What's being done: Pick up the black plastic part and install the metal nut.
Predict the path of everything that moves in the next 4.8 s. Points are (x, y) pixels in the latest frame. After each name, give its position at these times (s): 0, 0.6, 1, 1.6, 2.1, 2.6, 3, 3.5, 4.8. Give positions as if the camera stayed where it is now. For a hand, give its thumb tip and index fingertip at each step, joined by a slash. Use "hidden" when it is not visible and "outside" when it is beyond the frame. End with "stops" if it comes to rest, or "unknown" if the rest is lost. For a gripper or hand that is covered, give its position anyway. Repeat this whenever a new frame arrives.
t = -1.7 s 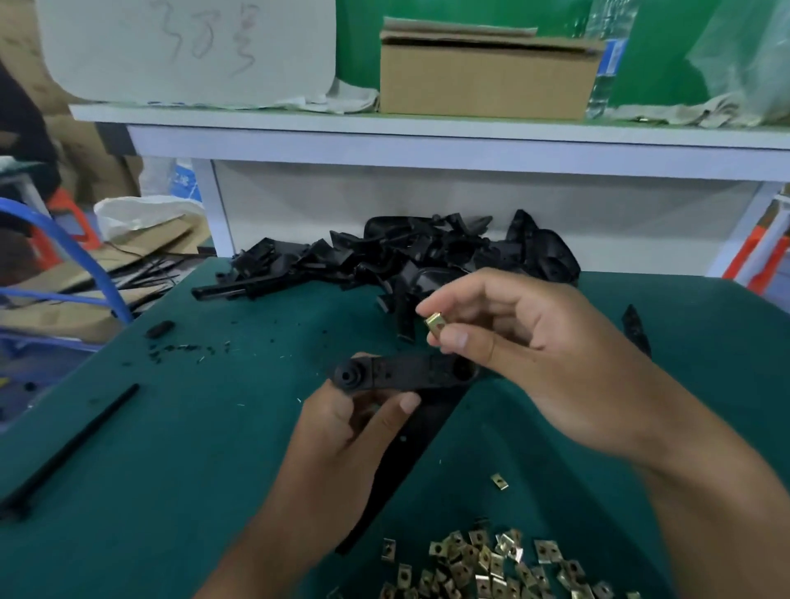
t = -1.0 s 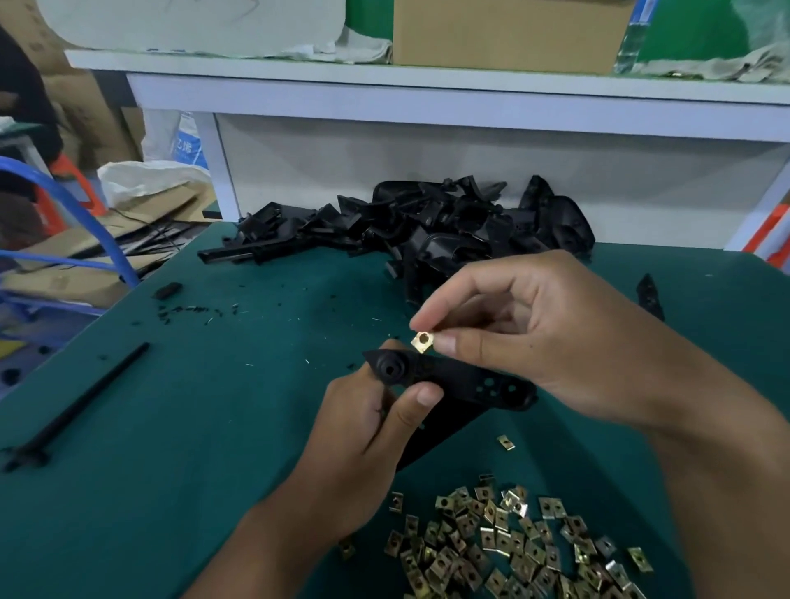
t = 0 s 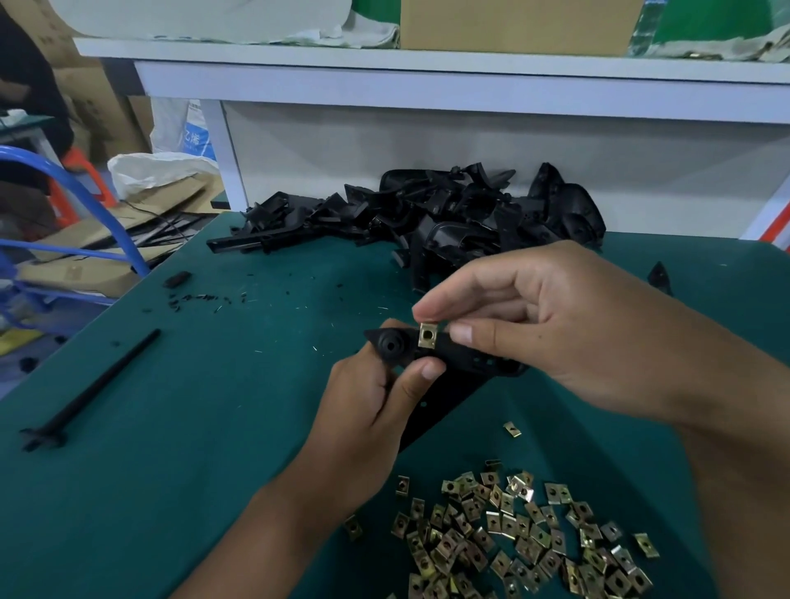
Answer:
black L-shaped plastic part: (452, 371) (440, 353) (435, 346) (441, 351) (451, 367) (460, 377) (464, 378) (461, 375) (452, 365)
brass clip nut: (427, 335) (411, 331) (400, 336) (402, 339) (413, 344) (422, 351) (425, 352) (421, 349) (414, 341)
brass clip nut: (512, 429) (512, 429) (514, 406) (517, 364) (520, 316) (507, 315) (492, 321) (483, 330) (468, 327)
left hand: (438, 346)/(441, 363) (425, 341)/(428, 342) (419, 341)/(426, 343) (424, 348)/(428, 349) (431, 364)/(420, 332) (446, 370)/(437, 336) (446, 372)/(438, 341) (446, 367)/(441, 340) (437, 364)/(430, 338)
right hand: (451, 337)/(415, 316) (501, 303)/(476, 293) (501, 444)/(505, 423) (510, 351)/(502, 353) (541, 330)/(520, 302) (509, 322)/(501, 312) (505, 325)/(477, 317) (492, 329)/(478, 315) (460, 320)/(461, 322)

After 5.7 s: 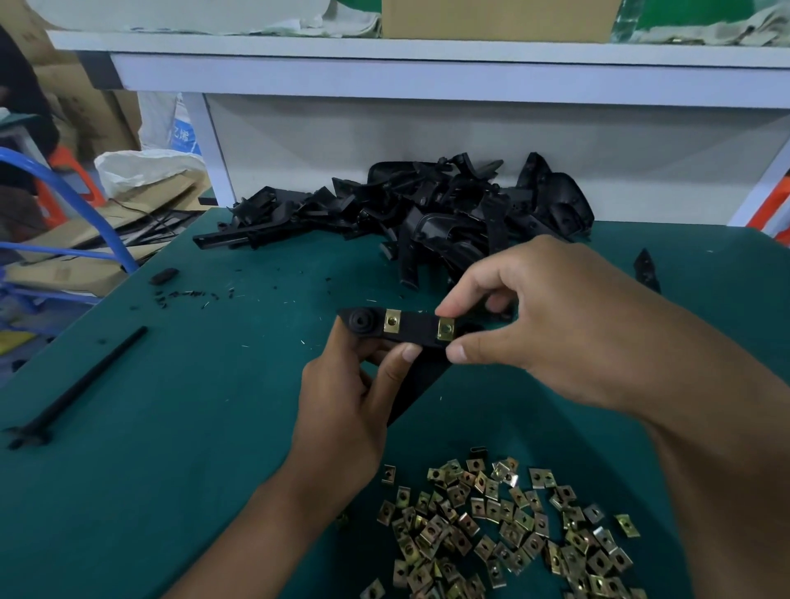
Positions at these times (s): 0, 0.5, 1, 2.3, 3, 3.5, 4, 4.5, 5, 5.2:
black L-shaped plastic part: (426, 348) (426, 338) (412, 331) hidden hidden hidden hidden hidden hidden hidden
brass clip nut: (393, 321) (384, 319) (379, 302) hidden hidden hidden hidden hidden hidden hidden
brass clip nut: (446, 329) (440, 311) (434, 306) hidden hidden hidden hidden hidden hidden hidden
black L-shaped plastic part: hidden hidden hidden hidden hidden (468, 270) (478, 281) (434, 275) (434, 366) (448, 376)
brass clip nut: hidden hidden hidden hidden hidden hidden hidden hidden (468, 247) (456, 268)
left hand: (414, 338)/(407, 322) (404, 334)/(406, 320) (390, 305)/(395, 318) unknown
right hand: (436, 352)/(429, 321) (435, 326)/(432, 313) (432, 298)/(431, 312) unknown

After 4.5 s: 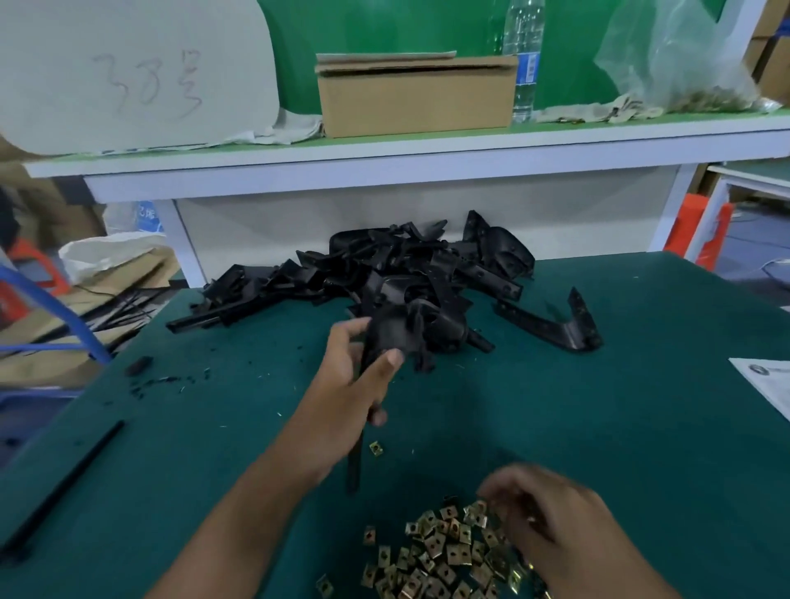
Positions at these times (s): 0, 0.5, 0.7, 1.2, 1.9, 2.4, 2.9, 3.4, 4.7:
black L-shaped plastic part: (385, 346) (390, 429) (400, 437) (412, 446) (399, 470) (406, 474) (397, 466) (347, 417) (350, 435)
brass clip nut: hidden (401, 329) (394, 347) (395, 371) (360, 426) (363, 440) (353, 438) (310, 405) (331, 417)
left hand: (400, 348)/(386, 328) (361, 393)/(429, 452) (384, 420)/(411, 473) (399, 443)/(375, 479) (391, 458)/(400, 513) (393, 464)/(394, 485) (381, 449)/(398, 460) (329, 421)/(349, 440) (355, 432)/(351, 440)
right hand: (495, 505)/(474, 507) (410, 331)/(390, 314) (405, 349)/(379, 338) (400, 369)/(381, 366) (352, 417)/(349, 415) (353, 436)/(351, 431) (360, 443)/(339, 440) (408, 534)/(405, 506) (374, 410)/(368, 403)

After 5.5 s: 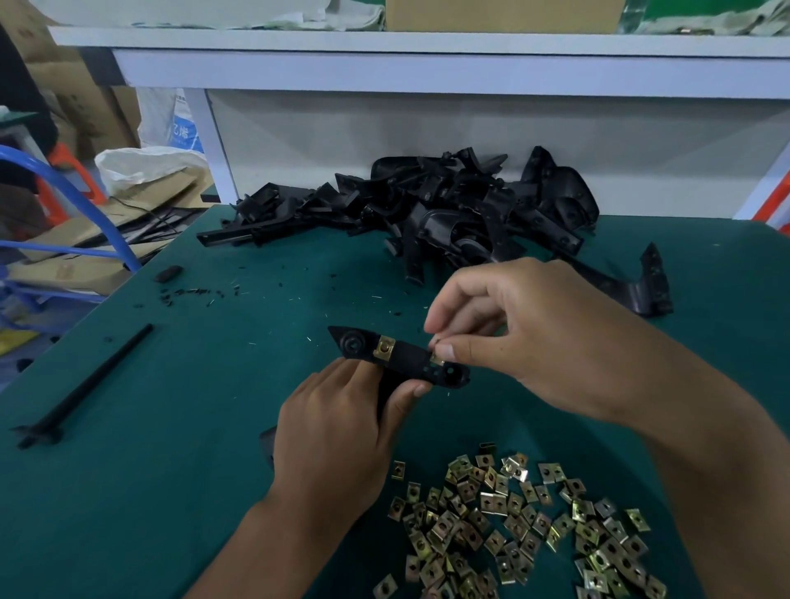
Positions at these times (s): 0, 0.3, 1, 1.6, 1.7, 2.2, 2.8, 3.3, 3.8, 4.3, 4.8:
black L-shaped plastic part: (400, 368) (398, 370) (376, 354) (399, 368) (403, 372) (390, 360) (405, 346) (419, 348) (745, 496) hidden hidden
brass clip nut: (384, 348) (383, 349) (355, 333) (379, 344) (385, 348) (370, 339) (386, 310) (392, 312) (683, 405) hidden hidden
brass clip nut: (437, 356) (432, 363) (405, 337) (428, 361) (435, 368) (417, 353) (441, 310) (452, 302) outside hidden hidden
left hand: (419, 367)/(400, 372) (416, 367)/(395, 374) (389, 348)/(376, 381) (412, 373)/(410, 376) (416, 373)/(409, 377) (402, 362)/(392, 368) (381, 322)/(390, 326) (399, 338)/(419, 329) (723, 464)/(657, 493) unknown
right hand: (427, 351)/(427, 339) (419, 353)/(424, 333) (404, 319)/(389, 319) (438, 351)/(422, 351) (443, 356)/(427, 356) (424, 366)/(411, 351) (437, 322)/(441, 292) (454, 293)/(438, 296) outside/(783, 441) unknown

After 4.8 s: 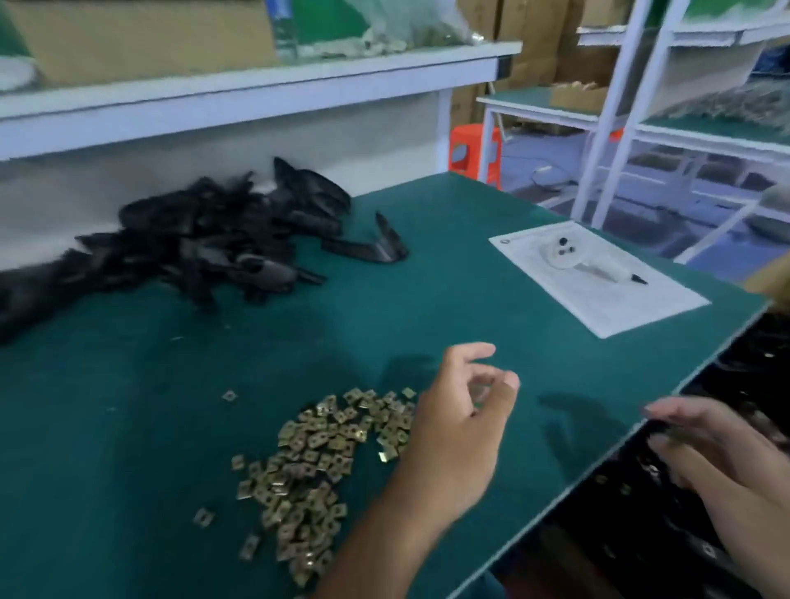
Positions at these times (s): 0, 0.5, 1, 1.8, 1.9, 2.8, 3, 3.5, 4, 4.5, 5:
black L-shaped plastic part: hidden (188, 266) (161, 264) (188, 333) (187, 327) (111, 394) (130, 386) (179, 403) (174, 410) (164, 414) (164, 418)
brass clip nut: hidden hidden hidden (219, 267) (190, 265) hidden hidden (189, 311) (185, 330) (134, 348) (130, 369)
left hand: (513, 374)/(500, 351) (204, 290)/(176, 290) (156, 304)/(156, 321) (111, 379)/(115, 379) (105, 386)/(106, 393) (166, 377)/(125, 357) (118, 371)/(149, 370) (185, 390)/(196, 375) (161, 390)/(186, 390) (145, 399)/(154, 389) (140, 402)/(154, 394)
right hand: (639, 453)/(632, 420) (371, 468)/(359, 449) (322, 389)/(346, 424) (215, 261)/(202, 254) (190, 260)/(169, 256) (157, 358)/(140, 356) (153, 317)/(146, 314) (192, 307)/(169, 312) (173, 316)/(175, 325) (133, 347)/(116, 345) (128, 365)/(122, 366)

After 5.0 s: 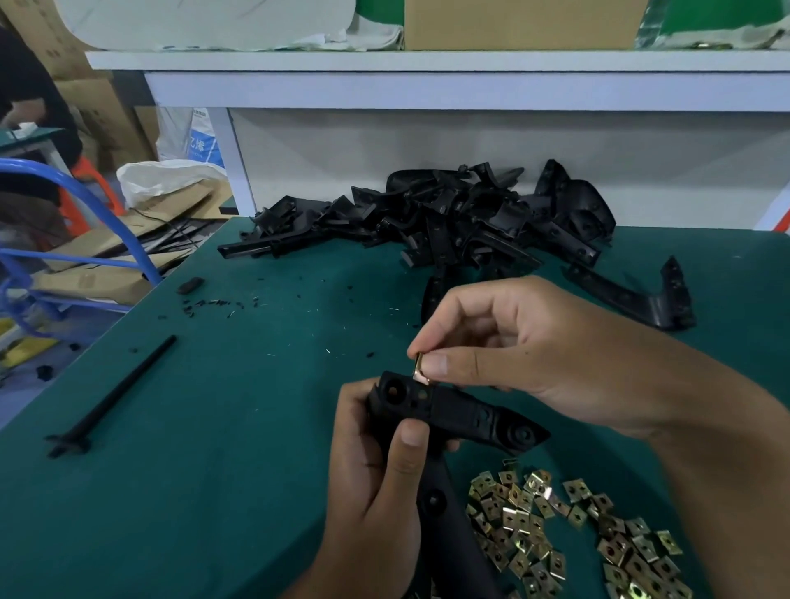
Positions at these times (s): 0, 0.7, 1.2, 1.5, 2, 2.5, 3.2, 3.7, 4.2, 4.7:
black L-shaped plastic part: (432, 447) (437, 457) (445, 457) (460, 466) (450, 462) (440, 454) (450, 467) (443, 459) (426, 441) (443, 450)
brass clip nut: (421, 369) (436, 382) (448, 387) (472, 404) (482, 348) (451, 383) (469, 405) (447, 392) (426, 384) (445, 399)
left hand: (426, 421)/(421, 401) (425, 421)/(424, 410) (438, 412)/(439, 401) (456, 423)/(454, 413) (446, 417)/(444, 414) (430, 413)/(432, 400) (444, 427)/(442, 416) (439, 406)/(444, 398) (425, 391)/(418, 390) (438, 402)/(438, 394)
right hand: (424, 366)/(412, 359) (428, 384)/(420, 374) (444, 388)/(421, 369) (467, 397)/(446, 399) (487, 335)/(457, 334) (444, 373)/(439, 371) (469, 411)/(449, 399) (445, 396)/(433, 386) (417, 393)/(408, 389) (441, 394)/(431, 416)

